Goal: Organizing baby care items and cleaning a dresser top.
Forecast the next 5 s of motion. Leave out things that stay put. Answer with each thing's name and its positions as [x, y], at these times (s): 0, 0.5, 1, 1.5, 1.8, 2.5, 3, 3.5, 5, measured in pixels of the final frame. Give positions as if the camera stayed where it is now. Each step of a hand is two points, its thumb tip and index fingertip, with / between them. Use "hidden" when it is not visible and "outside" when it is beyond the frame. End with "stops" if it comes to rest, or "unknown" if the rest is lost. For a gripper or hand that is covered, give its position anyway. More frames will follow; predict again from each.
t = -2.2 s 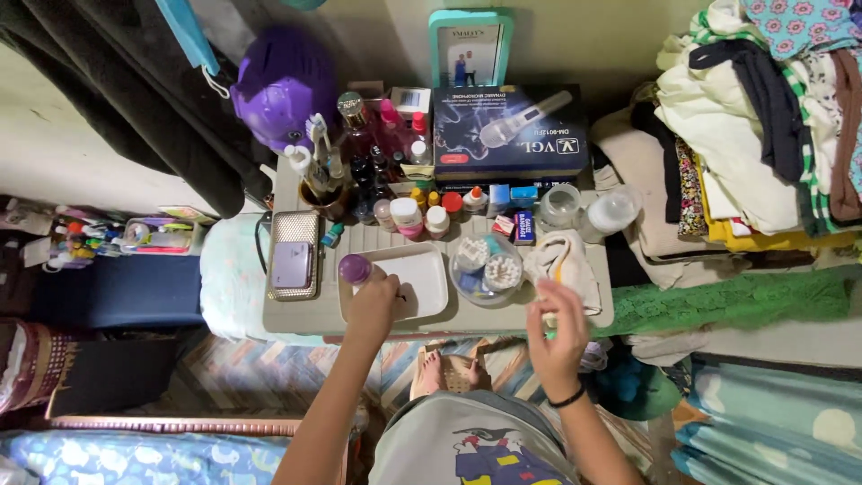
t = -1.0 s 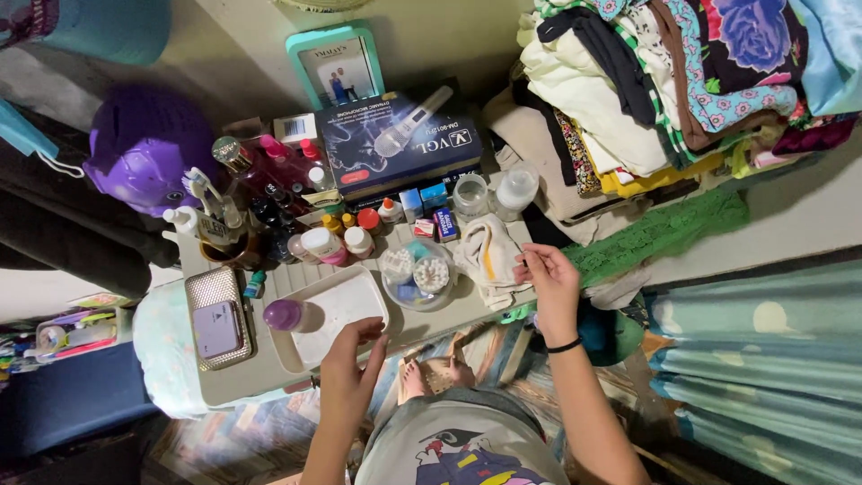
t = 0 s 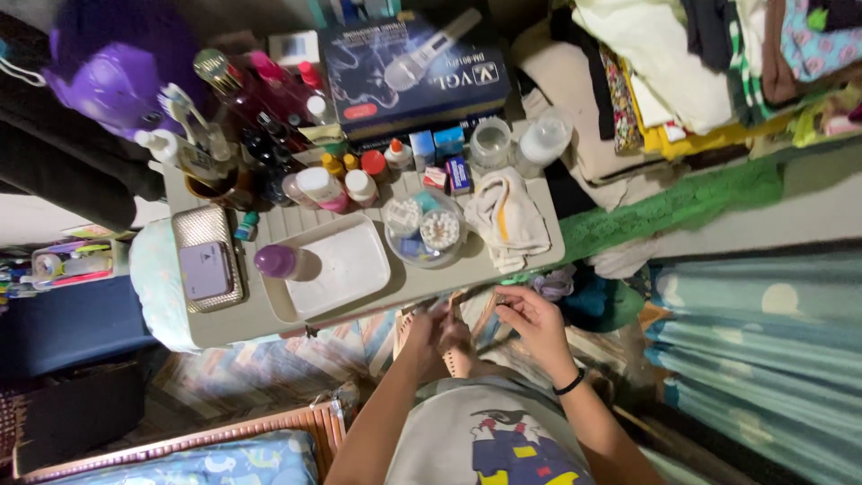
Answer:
pink-fronted drawer: [451, 295] [451, 296] [468, 331] [469, 324] [474, 325] [468, 326] [458, 299] [485, 297] [485, 297]
baby bottle with purple cap: [285, 261] [285, 261] [285, 261] [285, 261] [285, 261] [285, 261] [285, 261] [280, 270] [442, 258]
left hand: [445, 307]/[445, 301] [441, 301]/[445, 294] [427, 338]/[435, 340] [401, 349]/[372, 321] [391, 303]/[346, 296] [422, 350]/[408, 319] [314, 273]/[263, 273] [250, 273]/[236, 242] [429, 259]/[416, 209]
right hand: [500, 313]/[497, 291] [502, 313]/[505, 290] [477, 315]/[474, 299] [522, 323]/[548, 282] [525, 325]/[565, 283] [505, 331]/[530, 289] [502, 292]/[529, 262] [513, 288]/[528, 261] [501, 257]/[520, 226]

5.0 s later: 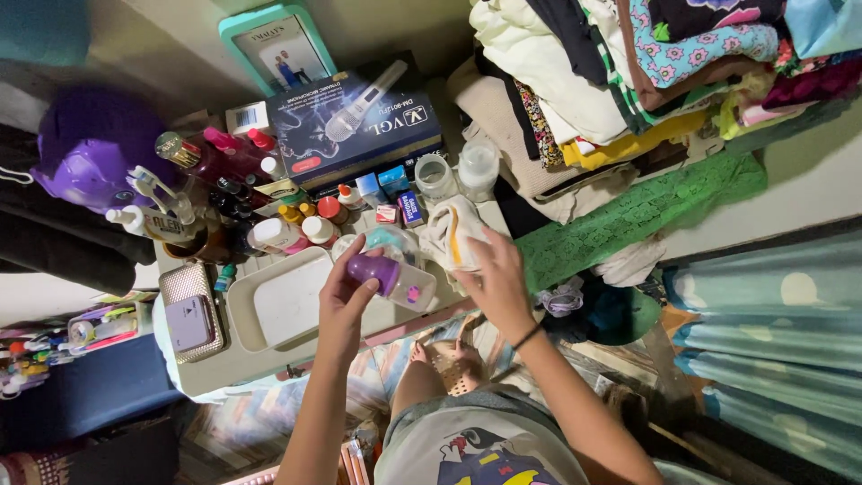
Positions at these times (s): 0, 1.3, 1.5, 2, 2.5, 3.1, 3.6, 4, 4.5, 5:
baby bottle with purple cap: [392, 279] [468, 212] [479, 206] [456, 211] stops
white cloth with yellow stripe: [454, 236] [563, 306] [554, 307] [553, 311] [490, 324] [377, 372] [253, 452] outside [218, 471] [220, 479]
white rectangular tray: [283, 299] [283, 299] [283, 299] [283, 299] [283, 299] [274, 404] [189, 483] outside outside outside
cotton swab container: hidden [411, 214] [425, 225] stops
left hand: [378, 282]/[362, 237] [474, 224]/[470, 188] [482, 215]/[479, 182] [463, 279]/[467, 249] [261, 344]/[241, 347] [266, 448]/[254, 437] outside outside outside outside
right hand: [458, 271]/[470, 239] [588, 308]/[572, 291] [578, 308]/[561, 292] [574, 311]/[555, 292] [493, 323]/[487, 298] [362, 371]/[345, 349] [243, 483]/[210, 473] outside outside outside

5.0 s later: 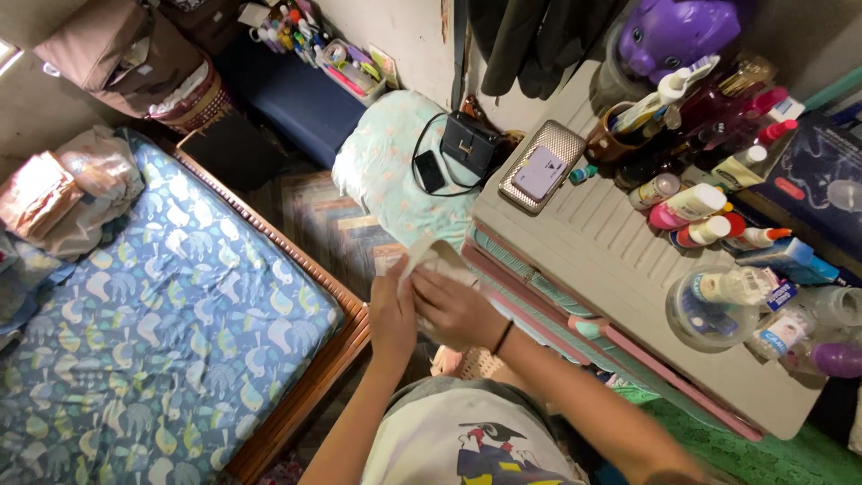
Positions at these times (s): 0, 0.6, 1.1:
white cloth with yellow stripe: [428, 276] [437, 287] [475, 274]
white rectangular tray: [439, 273] [415, 271] [392, 242]
right hand: [424, 306]/[416, 289] [440, 302]/[424, 284] [492, 293]/[478, 274]

